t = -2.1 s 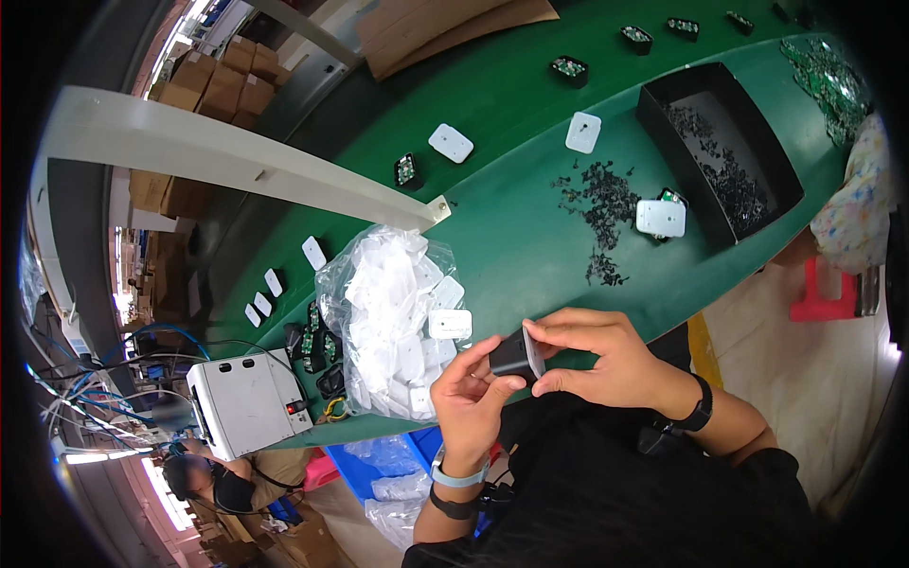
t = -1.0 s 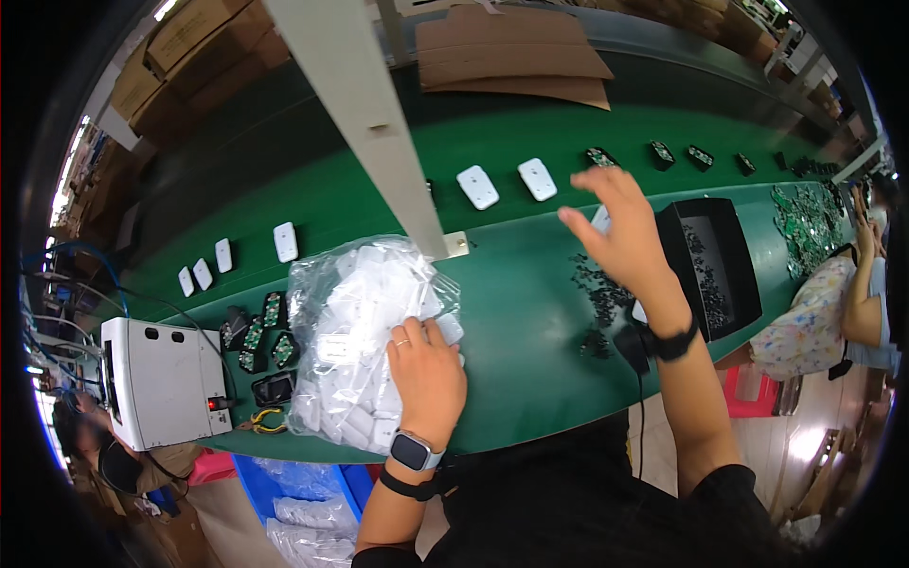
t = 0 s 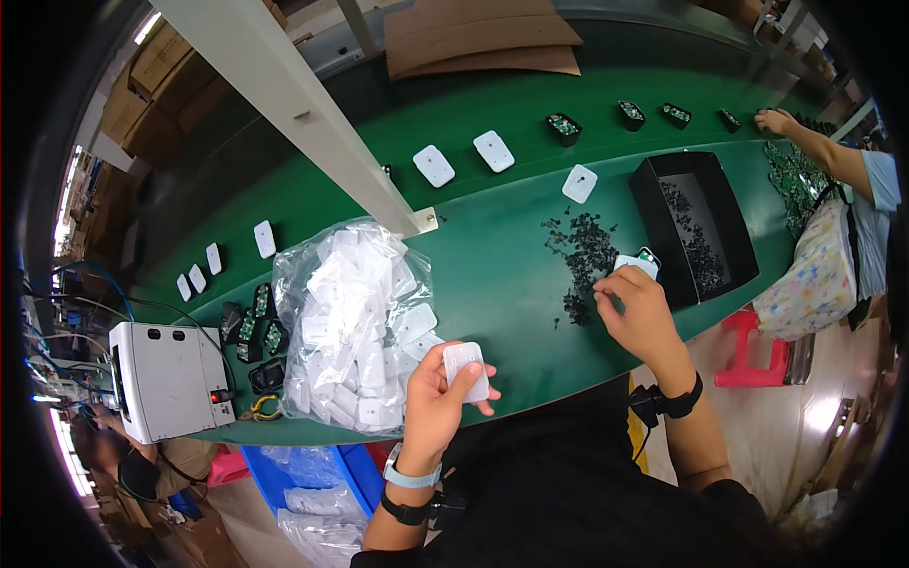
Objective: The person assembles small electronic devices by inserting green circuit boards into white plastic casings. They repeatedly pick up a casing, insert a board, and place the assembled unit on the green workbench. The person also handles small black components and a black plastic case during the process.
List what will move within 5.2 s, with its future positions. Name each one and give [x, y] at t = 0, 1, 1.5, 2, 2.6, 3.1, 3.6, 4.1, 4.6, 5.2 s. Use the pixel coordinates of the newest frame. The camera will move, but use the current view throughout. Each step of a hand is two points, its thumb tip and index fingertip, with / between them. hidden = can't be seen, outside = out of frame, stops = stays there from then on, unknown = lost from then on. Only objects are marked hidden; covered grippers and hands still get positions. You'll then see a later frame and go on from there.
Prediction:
white plastic cover: [466, 372] [479, 357] [490, 361] [495, 367] [481, 371] [471, 371] [487, 332] [543, 318] [526, 357] [541, 378]
black case with circuit board: [386, 172] [386, 172] [386, 172] [386, 172] [386, 172] [386, 172] [386, 172] [339, 202] [366, 367] [493, 394]
small black button piece: hidden [512, 364] [504, 362] [502, 368] [486, 373] [483, 372] [502, 328] [547, 312] [525, 355] [531, 378]
left hand: [475, 364]/[475, 350] [474, 367]/[449, 327] [489, 382]/[442, 352] [485, 382]/[445, 359] [467, 374]/[440, 330] [465, 375]/[469, 348] [429, 342]/[427, 328] [354, 203]/[333, 206] [374, 392]/[334, 341] [489, 422]/[468, 367]
right hand: [600, 296]/[600, 290] [520, 370]/[527, 364] [511, 370]/[526, 368] [514, 374]/[532, 360] [496, 396]/[490, 349] [493, 400]/[485, 346] [506, 358]/[487, 295] [565, 343]/[519, 277] [526, 404]/[500, 319] [525, 423]/[522, 346]

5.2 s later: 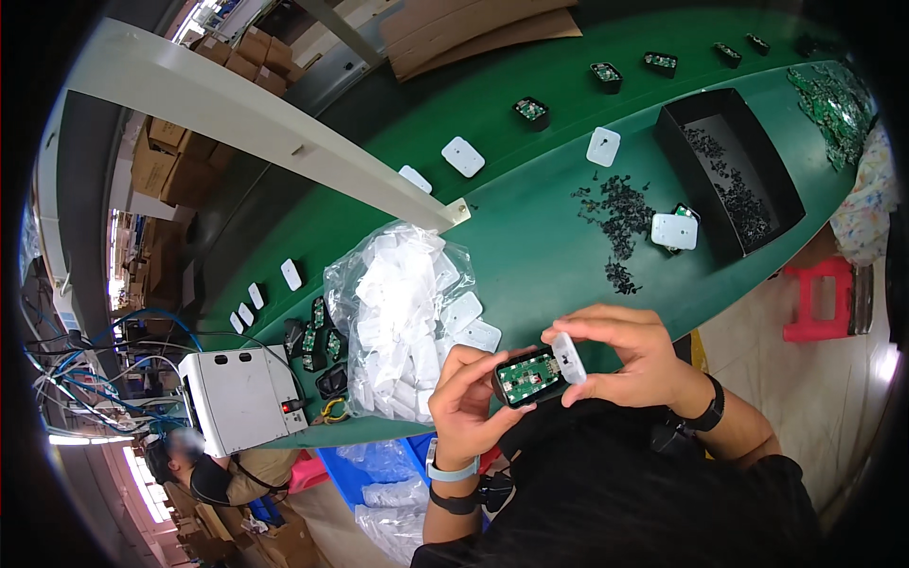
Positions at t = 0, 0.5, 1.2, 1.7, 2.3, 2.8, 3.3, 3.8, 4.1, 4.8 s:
white plastic cover: [568, 358] [546, 365] [529, 339] [486, 163] [462, 149] [451, 159] stops
black case with circuit board: [530, 376] [523, 371] [511, 344] hidden hidden hidden hidden hidden hidden hidden
white plastic cover: [479, 337] [479, 337] [479, 337] [479, 337] [479, 337] [481, 332] [482, 328] [516, 353] [545, 341] [566, 347]
left hand: [533, 404]/[505, 351] [542, 393]/[524, 346] [537, 359]/[516, 319] [523, 339]/[515, 322] [487, 340]/[482, 325] [473, 327]/[461, 313] [495, 336]/[468, 312] [514, 345]/[504, 313] [540, 336]/[523, 300] [559, 372]/[546, 328]
right hand: [564, 404]/[552, 326] [554, 401]/[538, 345] [546, 372]/[543, 340] [502, 178]/[514, 161] [479, 148]/[491, 133] [642, 283]/[646, 279] [614, 275]/[621, 271] [620, 264]/[622, 259] [604, 322]/[609, 313] [584, 351]/[591, 341]

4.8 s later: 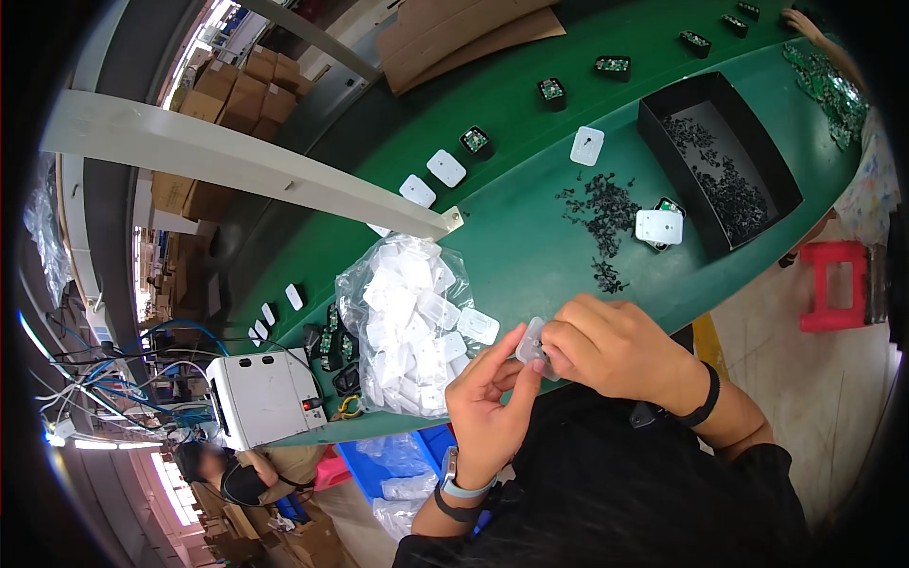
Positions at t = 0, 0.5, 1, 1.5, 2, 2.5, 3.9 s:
white plastic cover: [534, 345] [540, 350] [536, 361] [531, 362] [525, 371] [520, 358] [662, 266]
black case with circuit board: [476, 142] [476, 142] [476, 142] [476, 142] [476, 142] [476, 142] [442, 146]
small black button piece: hidden [542, 346] [541, 358] [538, 357] [533, 367] hidden [665, 267]
left hand: [536, 368]/[523, 327] [527, 366]/[521, 320] [528, 367]/[515, 326] [526, 371]/[514, 332] [523, 363]/[518, 326] [516, 363]/[507, 330] [463, 168]/[453, 159]
right hand: [557, 349]/[561, 340] [559, 345]/[566, 336] [559, 351]/[565, 347] [557, 361]/[555, 349] [562, 367]/[561, 357] [537, 361]/[529, 336] [669, 316]/[629, 227]

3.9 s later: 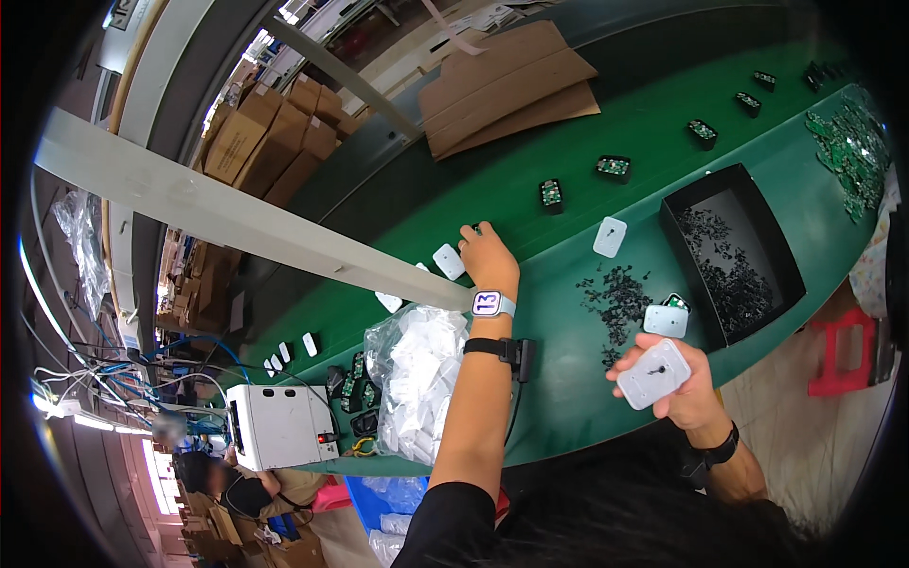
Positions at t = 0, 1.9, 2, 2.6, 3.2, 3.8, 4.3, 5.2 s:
white plastic cover: [653, 373] [531, 419] [530, 422] [474, 260] [442, 271] stops
black case with circuit board: [476, 229] [542, 419] [552, 393] [537, 225] hidden hidden hidden hidden
white plastic cover: [492, 392] [492, 392] [492, 392] [493, 395] [500, 392] [508, 391] [518, 403] [526, 433]
left hand: [493, 243]/[484, 233] [534, 419]/[528, 391] [535, 418]/[530, 389] [488, 406]/[483, 390] [509, 404]/[486, 386] [519, 407]/[510, 385] [519, 416]/[516, 392] [526, 437]/[542, 422]
right hand: [655, 413]/[633, 330] [541, 435]/[541, 409] [540, 433]/[539, 406] [503, 251]/[501, 231] [488, 232]/[488, 205] [601, 309]/[601, 305] [582, 348]/[577, 345] [549, 436]/[535, 431]

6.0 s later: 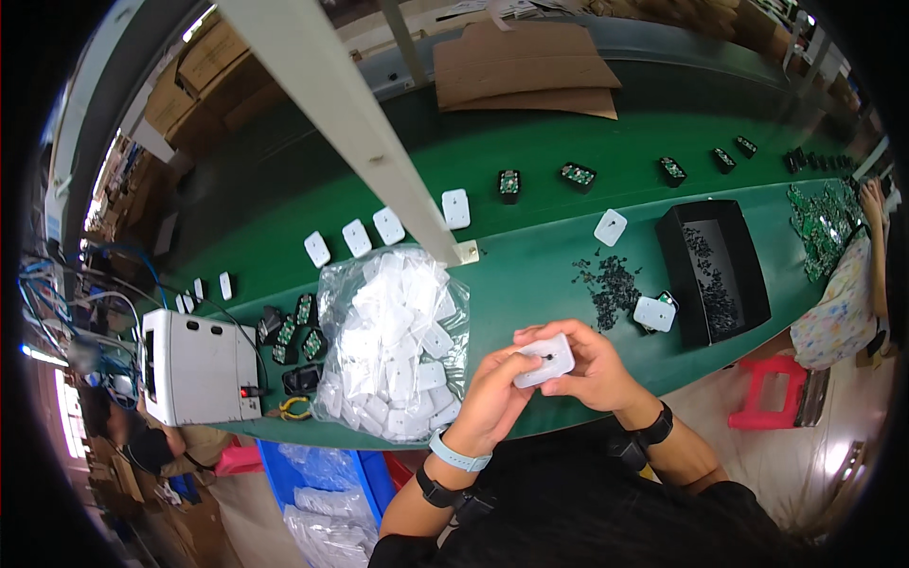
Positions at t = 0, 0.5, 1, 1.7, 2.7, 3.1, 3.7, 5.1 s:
white plastic cover: [543, 361] [656, 319] [666, 339] [589, 391] [596, 384] [600, 390] [601, 412] [581, 396]
black case with circuit board: [508, 185] [501, 179] [606, 341] [586, 397] [587, 378] [573, 368] [572, 390] [585, 392]
small black button piece: [547, 356] [646, 320] [654, 342] hidden hidden [586, 393] [586, 415] hidden
left hand: [531, 358]/[550, 346] [503, 190]/[481, 186] [554, 380]/[534, 322] [553, 417]/[551, 368] [542, 409]/[529, 354] [521, 393]/[518, 332] [527, 409]/[521, 347] [547, 419]/[549, 376]
right hand: [542, 395]/[534, 332] [664, 347]/[633, 275] [642, 390]/[647, 309] [572, 425]/[577, 365] [576, 426]/[582, 361] [576, 432]/[589, 365] [576, 459]/[591, 384] [559, 434]/[579, 375]

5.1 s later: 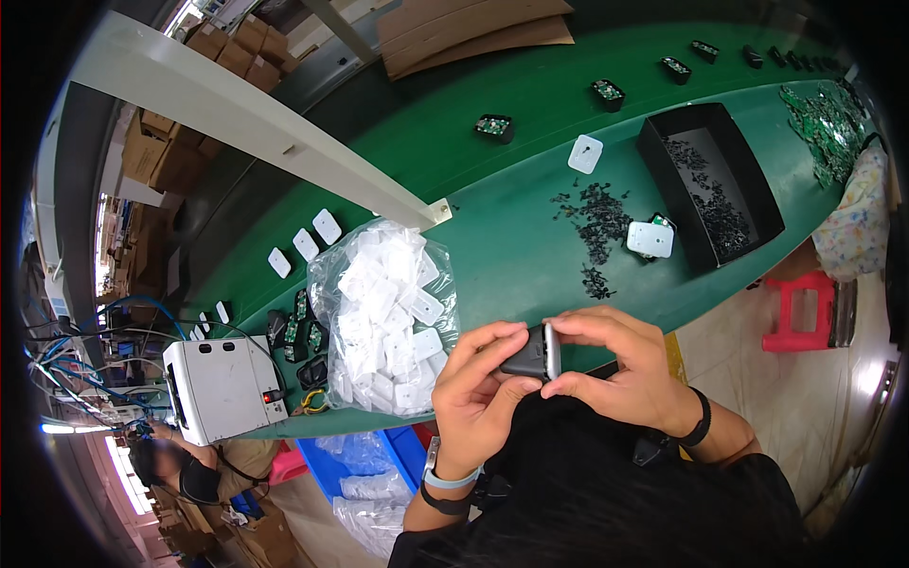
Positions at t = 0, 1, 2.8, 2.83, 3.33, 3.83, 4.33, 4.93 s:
white plastic cover: [551, 351] [469, 231] [405, 177] stops
black case with circuit board: [525, 354] [474, 243] hidden hidden hidden hidden hidden hidden
white plastic cover: hidden hidden [497, 326] [501, 327] [524, 342] [533, 355] [534, 370] [527, 366]
small black button piece: hidden hidden [523, 336] [524, 337] [534, 356] [536, 367] [536, 377] [532, 360]
left hand: [534, 377]/[523, 330] [472, 285]/[453, 262] [509, 345]/[470, 292] [511, 348]/[470, 293] [534, 370]/[489, 309] [537, 380]/[516, 345] [540, 386]/[516, 362] [527, 383]/[518, 347]
right hand: [546, 392]/[556, 325] [491, 255]/[490, 225] [537, 338]/[532, 330] [537, 340]/[533, 332] [547, 361]/[550, 351] [552, 373]/[549, 367] [552, 378]/[545, 366] [534, 364]/[526, 346]

